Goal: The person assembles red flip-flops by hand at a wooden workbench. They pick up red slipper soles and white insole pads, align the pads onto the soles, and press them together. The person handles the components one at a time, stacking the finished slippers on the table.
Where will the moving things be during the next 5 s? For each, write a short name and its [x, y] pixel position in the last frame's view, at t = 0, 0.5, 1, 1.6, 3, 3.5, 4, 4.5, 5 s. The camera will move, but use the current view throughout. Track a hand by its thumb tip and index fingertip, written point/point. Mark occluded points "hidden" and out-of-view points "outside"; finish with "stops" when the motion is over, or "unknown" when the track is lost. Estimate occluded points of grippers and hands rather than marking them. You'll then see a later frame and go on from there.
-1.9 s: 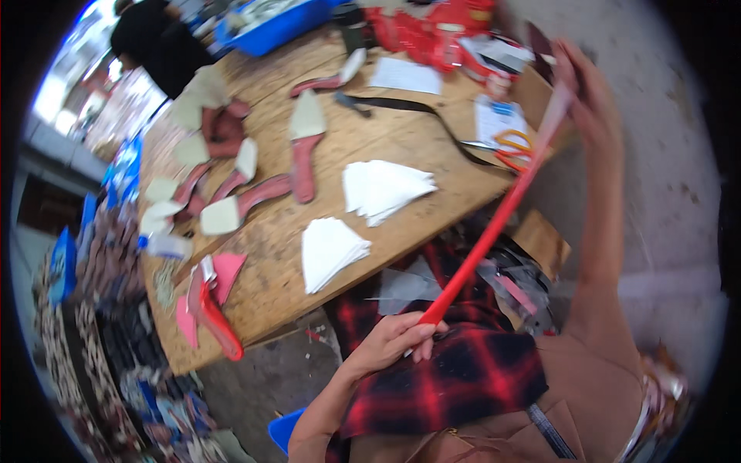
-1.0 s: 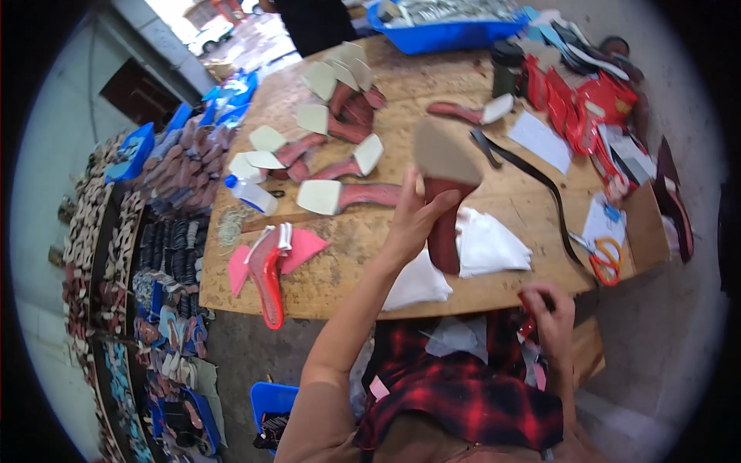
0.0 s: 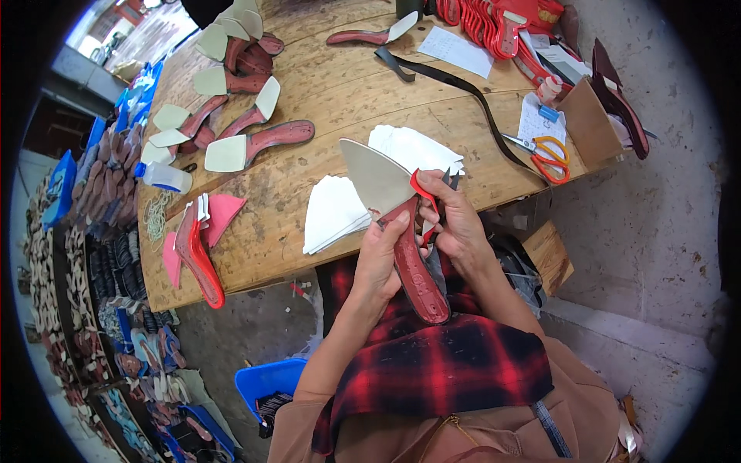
maroon insole with pointed cream toe: [401, 223] [396, 191] [399, 267] [460, 217] [432, 242] [449, 264] [442, 258] [441, 273] [428, 280]
red edging strip with white backing: [423, 191] [440, 211] [454, 229] [446, 231] [429, 225] [449, 237] [455, 237] [454, 214] [475, 239]
black thread snips: [446, 191] hidden hidden [473, 254] [473, 232] [477, 218] hidden hidden hidden
left hand: [403, 213]/[403, 206] [401, 188]/[381, 166] [390, 274]/[408, 215] [455, 269]/[443, 255] [439, 291]/[427, 259] [442, 315]/[449, 266] [452, 279]/[448, 235] [437, 276]/[433, 281] [414, 301]/[416, 282]
right hand: [426, 174]/[422, 180] [440, 158]/[440, 162] [470, 221]/[462, 219] [462, 224]/[436, 228] [453, 231]/[443, 220] [452, 215]/[437, 229] [493, 203]/[477, 208] [490, 204]/[480, 220] [491, 216]/[464, 229]

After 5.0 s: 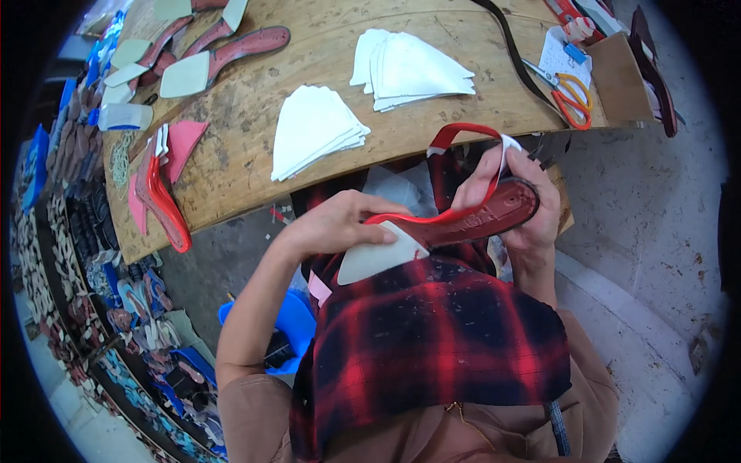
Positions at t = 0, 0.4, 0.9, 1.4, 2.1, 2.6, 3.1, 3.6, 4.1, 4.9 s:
maroon insole with pointed cream toe: [440, 231] [427, 184] [372, 154] [434, 157] [428, 162] [493, 129] [457, 203] [449, 192] [451, 208] [439, 199]
red edging strip with white backing: [492, 174] [513, 104] [478, 159] [446, 21] [439, 72] [430, 113] [438, 240] [432, 218] [428, 234] [346, 207]
black thread snips: hidden [532, 125] [552, 204] [516, 68] hidden hidden hidden [437, 173] [442, 187] hidden
left hand: [407, 242]/[410, 218] [462, 254]/[452, 154] [420, 172]/[404, 88] [459, 39]/[428, 18] [408, 55]/[410, 47] [435, 128]/[420, 91] [450, 256]/[448, 182] [447, 242]/[452, 158] [439, 252]/[454, 179] [433, 204]/[432, 157]
right hand: [517, 149]/[482, 160] [531, 79]/[490, 82] [558, 173]/[524, 167] [510, 31]/[479, 21] [475, 199]/[464, 141] [511, 196]/[514, 89] [478, 146]/[471, 160] [471, 151]/[460, 151] [476, 175]/[459, 168] [466, 209]/[479, 157]

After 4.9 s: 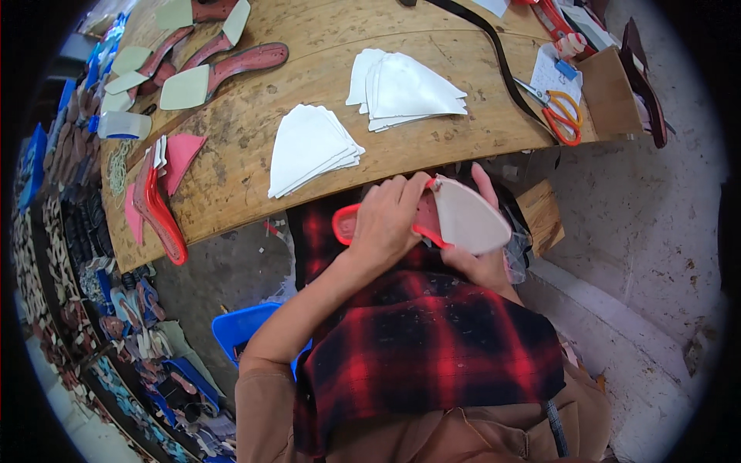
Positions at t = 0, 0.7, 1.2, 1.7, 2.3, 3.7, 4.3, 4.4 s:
maroon insole with pointed cream toe: [431, 218] [397, 192] [304, 103] [363, 135] [316, 144] [333, 158] [385, 130] [381, 138]
red edging strip with white backing: [340, 226] [378, 262] [346, 169] [413, 196] [366, 195] [364, 206] [404, 191] [396, 204]
black thread snips: hidden hidden [382, 197] [421, 120] [439, 106] [451, 105] [453, 144] [444, 158]
left hand: [425, 222]/[424, 177] [380, 159]/[380, 166] [272, 87]/[288, 83] [345, 104]/[378, 88] [303, 136]/[328, 115] [306, 161]/[325, 146] [399, 125]/[400, 117] [398, 131]/[398, 123]
right hand: [456, 227]/[469, 177] [424, 155]/[407, 144] [366, 182]/[365, 175] [389, 110]/[388, 135] [420, 117]/[424, 92] [437, 117]/[432, 100] [453, 120]/[450, 106] [435, 150]/[430, 131]

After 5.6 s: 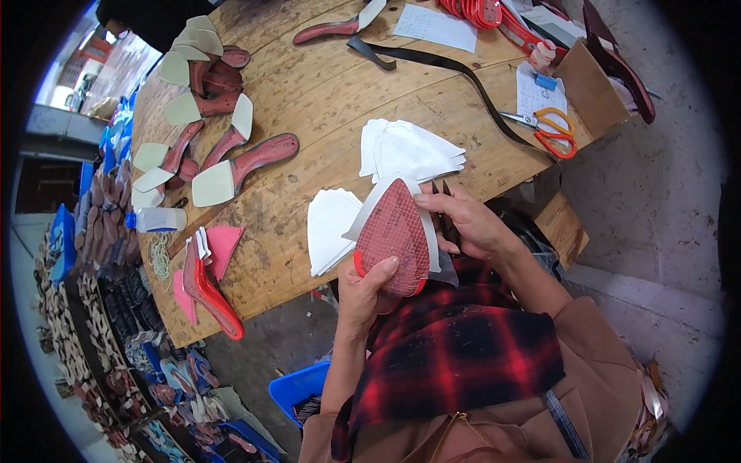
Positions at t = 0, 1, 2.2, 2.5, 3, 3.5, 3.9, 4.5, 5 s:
black thread snips: [446, 216] [436, 226] [469, 164] [477, 148] stops
stack of red-edged insoles: [206, 289] [206, 289] [211, 327] [215, 365] [236, 380] [231, 377] [218, 364] [234, 367] [217, 350]
white triangular toe pad: [376, 203] [413, 229] hidden hidden hidden hidden hidden hidden hidden
pale rubber band: hidden hidden hidden hidden hidden hidden hidden [229, 356] [195, 349]
left hand: [392, 260]/[393, 242] [390, 290]/[357, 257] [215, 315]/[212, 309] [217, 396]/[216, 349] [237, 402]/[240, 375] [241, 399]/[237, 371] [224, 391]/[209, 350] [234, 391]/[229, 354] [239, 360]/[233, 351]
right hand: [421, 197]/[416, 206] [423, 193]/[416, 200] [477, 131]/[481, 123] [373, 164]/[373, 152] [177, 252]/[174, 245] [173, 269]/[172, 265] [197, 333]/[198, 329] [221, 332]/[226, 332] [226, 396]/[221, 394]

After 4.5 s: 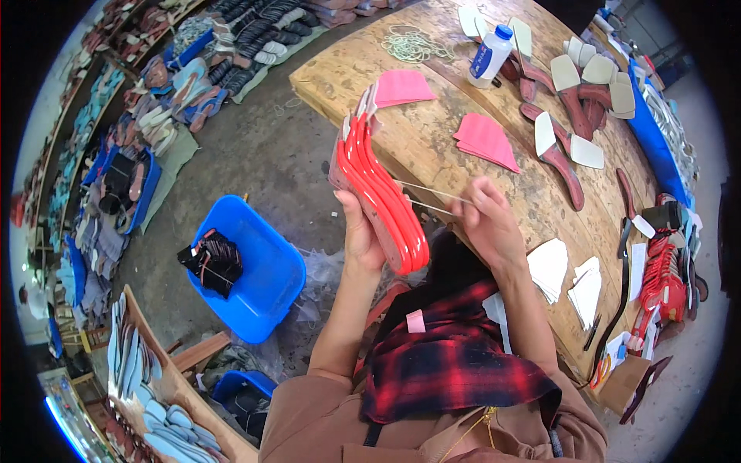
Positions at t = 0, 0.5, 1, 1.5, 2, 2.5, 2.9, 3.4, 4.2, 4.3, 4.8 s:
stack of red-edged insoles: [373, 191] [366, 152] [343, 76] [322, 50] [349, 60] stops
pale rubber band: [431, 197] [384, 126] [347, 76] [325, 48] [352, 62] stops
red-edged insole with white toe cover: hidden hidden hidden hidden hidden [651, 301] [651, 297] [662, 289] [561, 199] [544, 190] [544, 210]
red-edged insole with white toe cover: hidden hidden hidden hidden hidden hidden [648, 285] [656, 272] [511, 190] [494, 176] [453, 155]
red-edged insole with mesh-patterned face: hidden hidden hidden hidden hidden hidden [649, 279] [658, 265] [485, 180] [468, 167] [428, 146]
left hand: [331, 197]/[385, 178] [372, 190]/[361, 172] [336, 79]/[340, 75] [318, 45]/[322, 44] [486, 200]/[482, 176] [505, 214]/[504, 195] [500, 214]/[501, 197] [518, 229]/[522, 203] [510, 214]/[500, 196] [500, 192]/[487, 181] [456, 164]/[444, 163]
right hand: [478, 191]/[472, 193] [473, 246]/[417, 214] [633, 249]/[618, 219] [583, 326]/[576, 322] [614, 330]/[608, 325] [650, 288]/[642, 299] [644, 287]/[641, 303] [641, 297]/[641, 290] [496, 244]/[508, 218] [487, 231]/[492, 210] [511, 231]/[517, 215]

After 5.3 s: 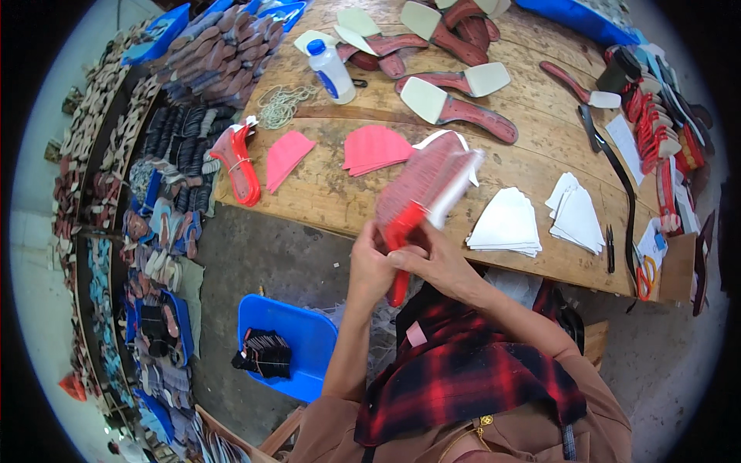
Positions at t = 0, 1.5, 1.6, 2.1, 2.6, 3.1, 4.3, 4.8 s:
red-edged insole with white toe cover: [434, 208] [476, 215] [435, 199] [343, 170] [359, 172] stops
red-edged insole with mesh-patterned face: [403, 214] [449, 208] [399, 199] [327, 167] [325, 210] [476, 251] [501, 246] [503, 266]
white toe pad with red underside: hidden hidden hidden [515, 216] [504, 219] [508, 210] [525, 177] [529, 230]
left hand: [412, 241]/[397, 221] [441, 262]/[415, 205] [416, 257]/[383, 205] [337, 189]/[319, 164] [368, 246]/[346, 215] [475, 272]/[488, 258] [510, 277]/[504, 254] [516, 261]/[517, 252]
right hand: [395, 257]/[400, 213] [423, 223]/[415, 227] [382, 226]/[380, 220] [471, 249]/[461, 249] [514, 247]/[514, 234] [505, 240]/[510, 236] [540, 175]/[533, 179] [563, 225]/[556, 217]

